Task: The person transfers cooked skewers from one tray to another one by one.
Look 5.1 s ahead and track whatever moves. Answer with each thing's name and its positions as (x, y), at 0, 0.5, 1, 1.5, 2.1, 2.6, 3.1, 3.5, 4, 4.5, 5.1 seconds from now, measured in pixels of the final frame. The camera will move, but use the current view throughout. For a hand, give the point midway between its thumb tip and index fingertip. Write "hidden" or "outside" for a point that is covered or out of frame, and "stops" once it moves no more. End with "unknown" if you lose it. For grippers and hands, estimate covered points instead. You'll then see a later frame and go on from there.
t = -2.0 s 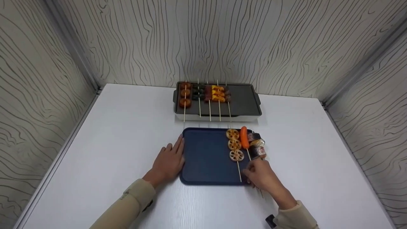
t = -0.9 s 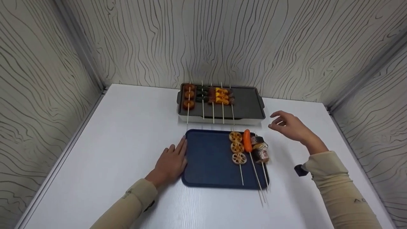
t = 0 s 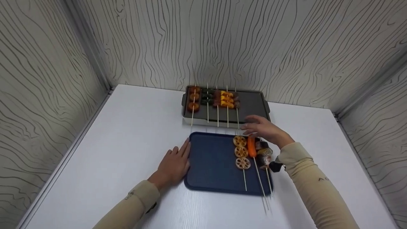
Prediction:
brown meat skewer: (237, 104) (238, 103) (249, 101) (259, 103) (263, 111) (259, 123) (251, 140) (241, 148) (234, 152) stops
right hand: (250, 128) (247, 127) (254, 129) (263, 136) (269, 148) (266, 164) (259, 180) (250, 188) (242, 190) (238, 189) (238, 187)

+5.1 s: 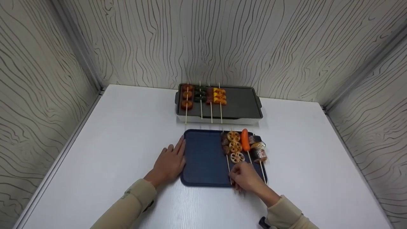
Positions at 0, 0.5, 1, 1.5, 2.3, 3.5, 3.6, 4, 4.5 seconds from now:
left hand: (190, 154) (190, 154) (190, 154) (190, 154) (190, 154) (230, 113) (231, 112) (233, 121) (229, 119)
right hand: (234, 181) (246, 169) (269, 160) (269, 170) (267, 174) stops

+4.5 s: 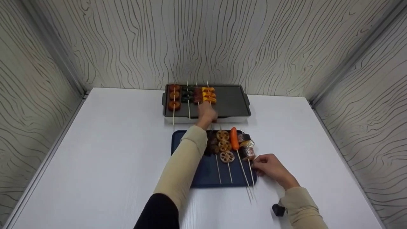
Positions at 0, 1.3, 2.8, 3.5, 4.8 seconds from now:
yellow chunk skewer: (209, 100) (218, 117) (206, 151) stops
left hand: (217, 119) (222, 143) (214, 176) (211, 168) (206, 113)

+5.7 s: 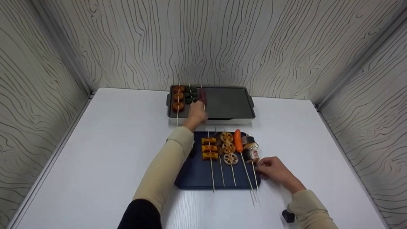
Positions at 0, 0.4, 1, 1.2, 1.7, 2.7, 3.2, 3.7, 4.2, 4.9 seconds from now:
red meat skewer: (203, 99) (204, 100) (204, 98) (205, 100) (210, 111) (204, 144) (198, 155) stops
left hand: (209, 121) (209, 122) (205, 121) (206, 125) (214, 135) (210, 171) (205, 181) (206, 181) (203, 170) (200, 124)

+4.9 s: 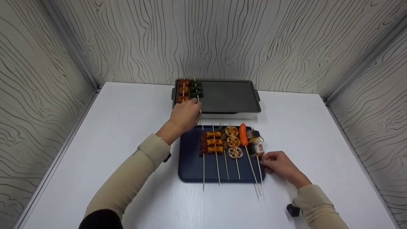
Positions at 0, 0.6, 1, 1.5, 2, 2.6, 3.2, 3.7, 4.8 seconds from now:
green pepper skewer: (197, 92) (197, 92) (197, 92) (204, 91) (205, 91) (206, 98) (203, 124) (197, 142) (194, 148)
left hand: (205, 118) (206, 107) (205, 111) (207, 113) (211, 116) (212, 124) (209, 151) (201, 168) (199, 168)

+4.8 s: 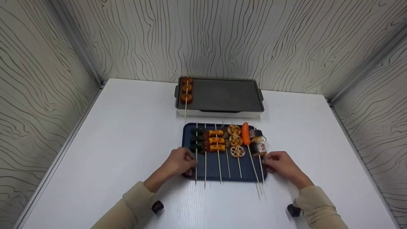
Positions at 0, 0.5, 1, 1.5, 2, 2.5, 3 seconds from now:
left hand: (201, 166) (193, 129) (192, 109) (189, 113) (190, 114) (192, 121) unknown

